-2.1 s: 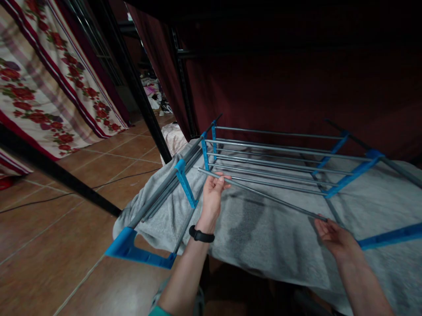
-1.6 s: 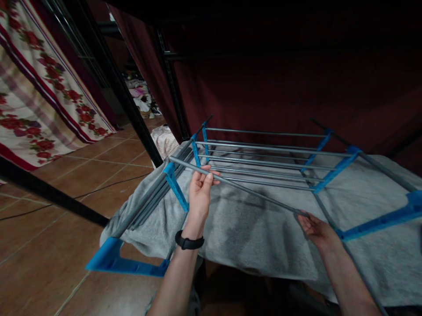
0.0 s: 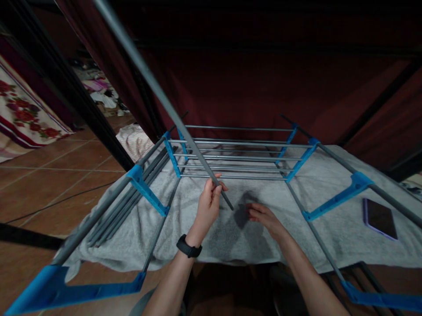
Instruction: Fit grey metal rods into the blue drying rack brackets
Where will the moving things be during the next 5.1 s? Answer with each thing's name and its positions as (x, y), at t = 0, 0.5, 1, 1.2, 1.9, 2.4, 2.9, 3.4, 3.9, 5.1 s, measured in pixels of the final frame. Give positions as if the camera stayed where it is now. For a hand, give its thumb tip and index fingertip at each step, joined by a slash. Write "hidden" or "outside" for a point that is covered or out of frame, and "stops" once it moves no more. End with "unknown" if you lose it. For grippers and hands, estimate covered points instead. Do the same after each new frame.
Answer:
grey metal rod: (185, 132) (263, 172) (248, 188) (246, 194) (241, 200) (241, 201) (242, 204) (242, 207) (242, 205) (237, 202)
left hand: (221, 188)/(221, 176) (220, 195)/(229, 183) (211, 202)/(222, 192) (211, 203)/(222, 195) (214, 204)/(222, 200) (215, 205)/(220, 203) (220, 207)/(224, 205) (219, 209)/(223, 209) (217, 209)/(222, 208) (209, 203)/(216, 201)
right hand: (249, 211)/(246, 206) (257, 206)/(256, 202) (263, 204)/(262, 199) (267, 204)/(266, 197) (276, 202)/(275, 200) (277, 204)/(277, 202) (282, 207)/(282, 205) (282, 209)/(282, 206) (280, 209)/(280, 204) (281, 200)/(282, 199)

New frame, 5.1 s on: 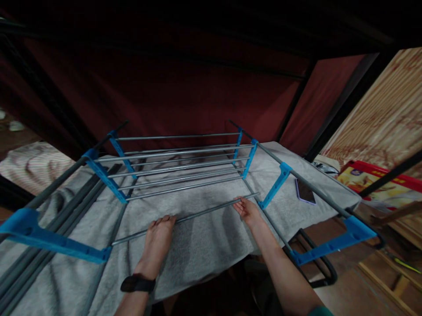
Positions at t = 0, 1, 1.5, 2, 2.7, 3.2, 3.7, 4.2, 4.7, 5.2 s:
left hand: (166, 226)/(177, 220) (150, 227)/(155, 224) (135, 228)/(135, 226) (135, 220)/(127, 214) (133, 224)/(124, 221) (129, 224)/(126, 222) (122, 229)/(125, 222) (123, 228)/(125, 224) (142, 222)/(139, 220) (135, 224)/(131, 223)
right hand: (240, 199)/(240, 198) (245, 196)/(245, 195) (246, 197)/(247, 195) (248, 196)/(248, 195) (248, 199)/(247, 196) (248, 199)/(247, 196) (248, 199)/(247, 196) (247, 199)/(246, 195) stops

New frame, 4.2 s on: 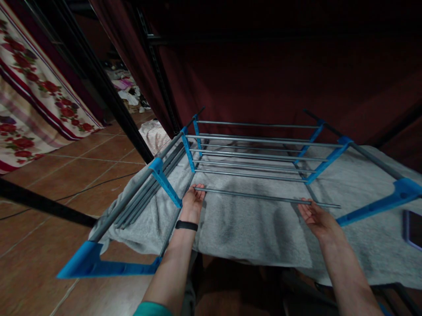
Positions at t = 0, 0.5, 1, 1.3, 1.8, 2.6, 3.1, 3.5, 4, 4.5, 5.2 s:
grey metal rod: (256, 197) (254, 195) (245, 194) stops
left hand: (193, 188)/(195, 186) (205, 189)/(204, 187) (201, 189)/(199, 187) (199, 188)/(199, 187) (198, 189)/(198, 187) (198, 187)/(196, 188) (198, 186)/(196, 188) (199, 187)/(201, 185) (201, 189)/(202, 185) (202, 187)/(202, 185) (203, 185)/(203, 185)

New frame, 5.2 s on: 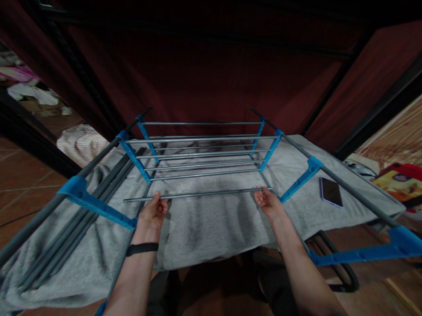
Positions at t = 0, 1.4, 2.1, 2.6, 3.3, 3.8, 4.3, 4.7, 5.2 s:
grey metal rod: (206, 193) (216, 193) stops
left hand: (160, 196)/(159, 197) (164, 189)/(163, 198) (146, 194)/(150, 196) (145, 194)/(149, 199) (149, 195)/(152, 196) (151, 197)/(154, 197) (146, 193)/(151, 197) (148, 192)/(152, 196) (163, 190)/(164, 193)

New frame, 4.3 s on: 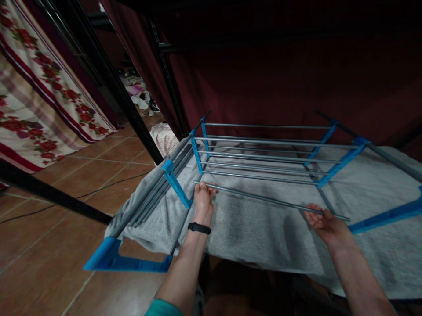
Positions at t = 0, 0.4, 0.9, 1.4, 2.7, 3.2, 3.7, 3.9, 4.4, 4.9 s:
grey metal rod: (262, 197) (263, 198) (264, 197) (253, 190) (214, 172) (208, 164) (204, 141) (209, 136) (231, 116) (304, 136)
left hand: (204, 180)/(206, 185) (205, 181)/(207, 185) (216, 181)/(216, 184) (211, 173)/(209, 170) (221, 174)/(218, 167) (234, 180)/(230, 173) (249, 192)/(247, 184) (250, 192)/(249, 185) (239, 187)/(240, 182) (227, 192)/(236, 187)
right hand: (325, 214)/(318, 207) (325, 213)/(318, 207) (323, 212)/(318, 206) (319, 217)/(320, 210) (280, 214)/(277, 210) (274, 215)/(270, 209) (269, 220)/(261, 209) (267, 221)/(258, 209) (274, 215)/(269, 206) (286, 206)/(283, 201)

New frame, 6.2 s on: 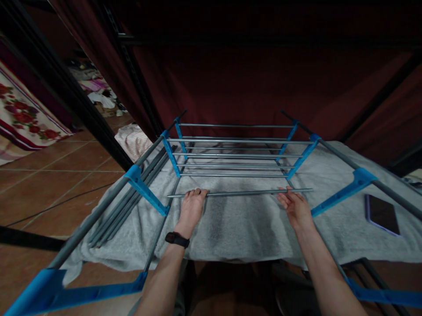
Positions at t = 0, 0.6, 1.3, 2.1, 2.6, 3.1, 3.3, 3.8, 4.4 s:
grey metal rod: (236, 193) (237, 194) (236, 193) (235, 191) (234, 192) (229, 193) (231, 191) (234, 195) (245, 196)
left hand: (199, 199)/(207, 196) (191, 200)/(199, 196) (184, 194)/(180, 188) (179, 188)/(171, 181) (179, 189)/(168, 183) unknown
right hand: (287, 192)/(289, 191) (293, 197)/(310, 193) (292, 199)/(306, 195) (291, 197)/(301, 198) (293, 197)/(299, 196) (294, 197)/(300, 198) (292, 199)/(300, 199) (292, 203)/(296, 202) (284, 202)/(285, 197)

